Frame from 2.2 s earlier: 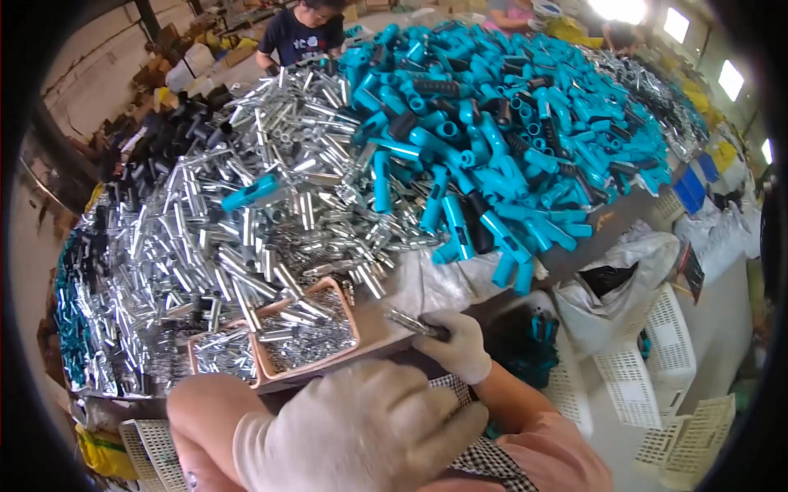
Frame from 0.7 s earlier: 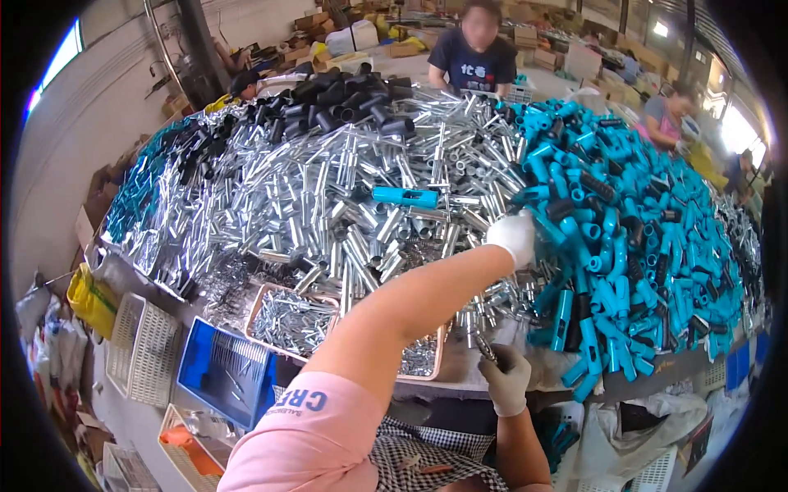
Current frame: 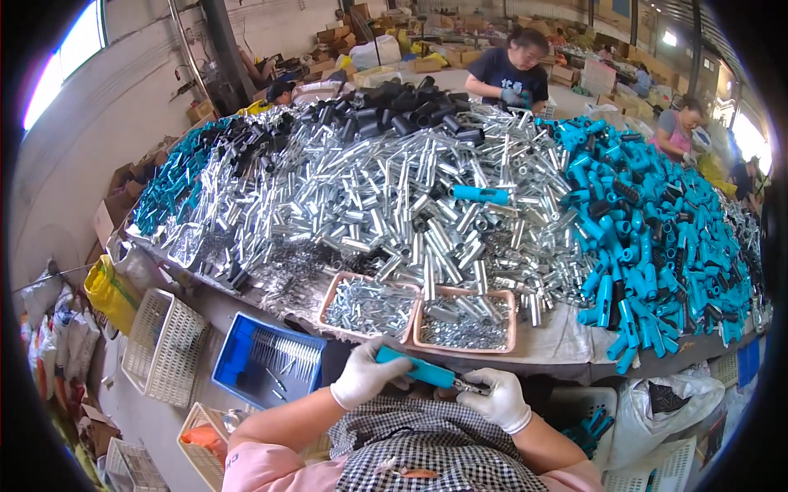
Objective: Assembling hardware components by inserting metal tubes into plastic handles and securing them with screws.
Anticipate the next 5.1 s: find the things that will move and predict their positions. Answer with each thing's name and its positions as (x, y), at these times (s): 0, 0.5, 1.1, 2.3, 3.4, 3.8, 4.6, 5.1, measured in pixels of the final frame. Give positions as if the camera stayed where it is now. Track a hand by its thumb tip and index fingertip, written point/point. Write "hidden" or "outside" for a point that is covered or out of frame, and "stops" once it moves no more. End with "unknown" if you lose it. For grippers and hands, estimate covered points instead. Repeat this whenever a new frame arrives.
metal tube insert: (468, 387) (445, 407) (445, 404) hidden hidden hidden hidden hidden
straight teal plastic handle: (416, 368) (409, 402) (411, 397) (455, 382) (451, 397) (453, 402) (459, 396) (448, 393)
left hand: (406, 363)/(402, 352) (387, 382)/(398, 391) (391, 375)/(401, 385) (392, 311)/(395, 303) (429, 403)/(426, 395) (437, 403)/(433, 396) (444, 404)/(457, 382) (436, 331)/(429, 328)
right hand: (459, 400)/(464, 381) (420, 426)/(434, 402) (423, 422)/(436, 401) (455, 402)/(461, 393) (435, 406)/(445, 395) (438, 415)/(446, 400) (467, 414)/(464, 384) (463, 422)/(464, 394)

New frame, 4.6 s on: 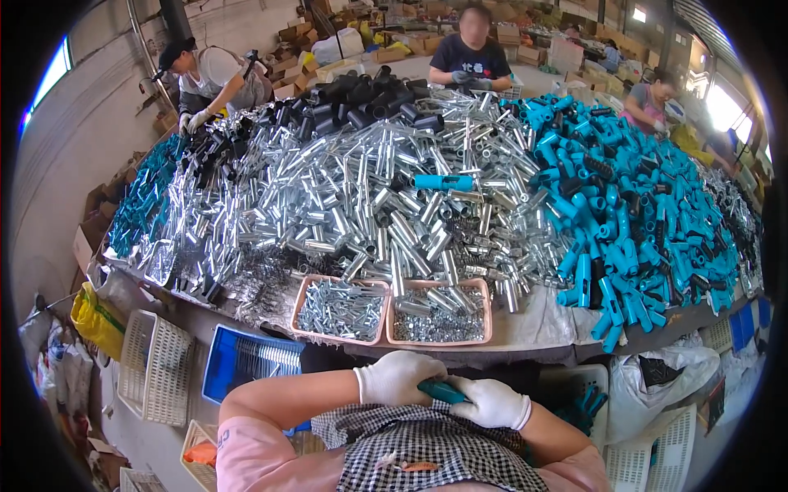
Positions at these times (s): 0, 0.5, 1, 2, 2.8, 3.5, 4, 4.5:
straight teal plastic handle: (441, 391) (429, 389) (424, 383) (434, 380) (444, 408) (461, 362) (453, 355) (438, 372)
left hand: (426, 401)/(437, 377) (412, 325)/(406, 322) (421, 322)/(420, 319) (418, 383)/(417, 373) (418, 410)/(422, 395) (415, 319)/(413, 315) (423, 334)/(423, 326) (426, 374)/(428, 369)
right hand: (451, 408)/(445, 378) (447, 417)/(445, 389) (440, 411)/(439, 384) (437, 396)/(436, 373) (450, 419)/(439, 375) (476, 387)/(464, 365) (470, 373)/(451, 362) (454, 379)/(430, 371)

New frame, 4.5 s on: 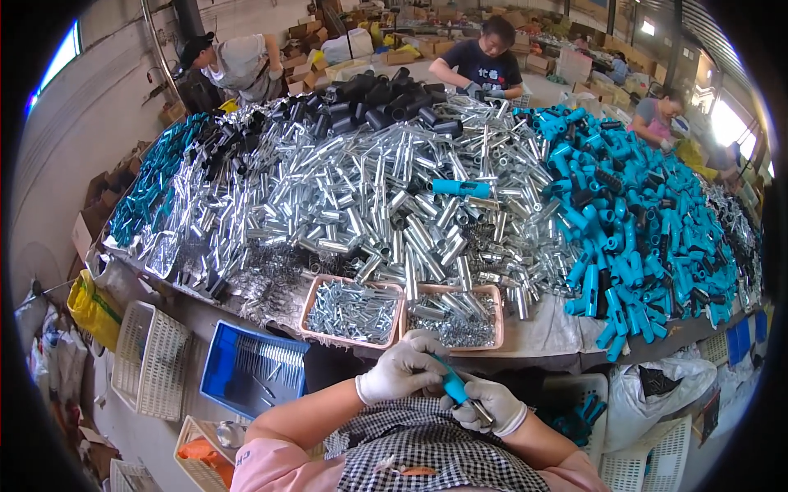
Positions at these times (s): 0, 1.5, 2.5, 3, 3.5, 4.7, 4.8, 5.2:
metal tube insert: (480, 411) hidden (465, 422) (408, 437) (407, 443) hidden hidden hidden
straight teal plastic handle: (449, 379) (512, 319) (437, 363) (399, 405) (406, 417) (391, 374) (397, 379) (411, 395)
black grip sleeve: hidden hidden (406, 309) (395, 372) (405, 385) (395, 364) (400, 370) (414, 385)
left hand: (438, 381)/(440, 375) (475, 164)/(457, 126) (388, 311)/(409, 284) (385, 340)/(405, 344) (409, 381)/(428, 383) (410, 390)/(408, 378) (417, 394)/(414, 384) (431, 411)/(422, 406)
right hand: (465, 386)/(441, 377) (520, 344)/(504, 323) (471, 388)/(429, 367) (402, 404)/(389, 399) (531, 272)/(526, 246) unknown

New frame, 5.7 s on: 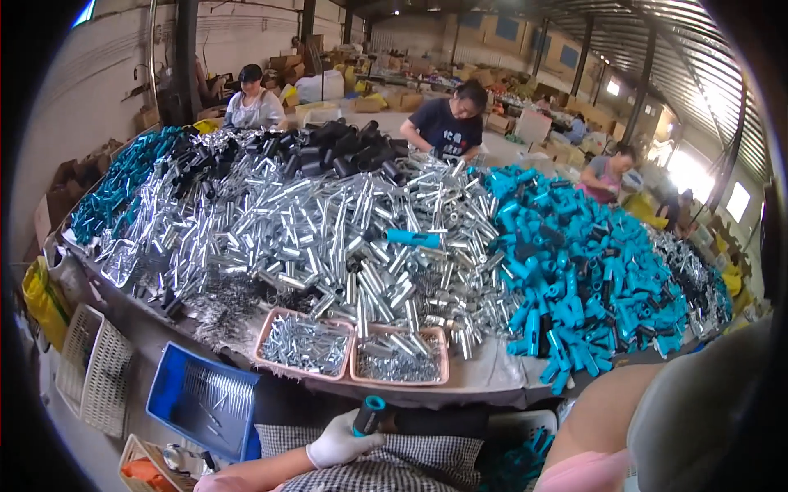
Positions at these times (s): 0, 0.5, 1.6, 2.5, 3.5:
straight teal plastic handle: (364, 422) (355, 413) (377, 420) (376, 392) (367, 392)
black grip sleeve: (368, 415) (358, 407) (384, 417) (380, 390) (373, 390)
angled teal plastic handle head: hidden hidden hidden (534, 254) (492, 286)
left hand: (387, 438)/(379, 431) (373, 430)/(371, 411) (381, 432)/(371, 414) (390, 410)/(381, 389) (375, 407)/(365, 383)
right hand: (662, 402)/(676, 394) (546, 287)/(566, 282) (414, 417)/(410, 408) (528, 250)/(543, 242) (506, 300)/(482, 276)

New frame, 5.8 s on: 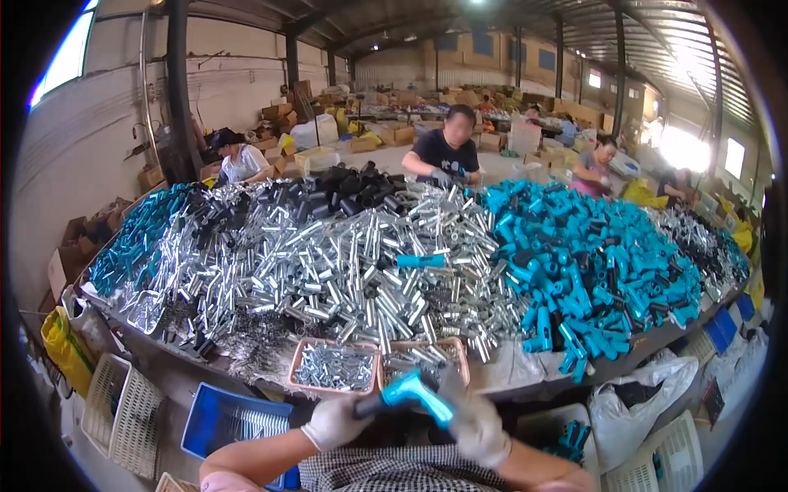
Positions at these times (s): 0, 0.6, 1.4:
straight teal plastic handle: (363, 410) (346, 420) (394, 445)
black grip sleeve: (368, 407) (353, 419) (399, 444)
angled teal plastic handle head: (415, 391) (390, 400) (440, 431)
left hand: (375, 427)/(370, 418) (360, 444)/(357, 431) (391, 456)/(389, 445)
right hand: (452, 415)/(443, 395) (426, 425)/(408, 405) (432, 403)/(425, 374)

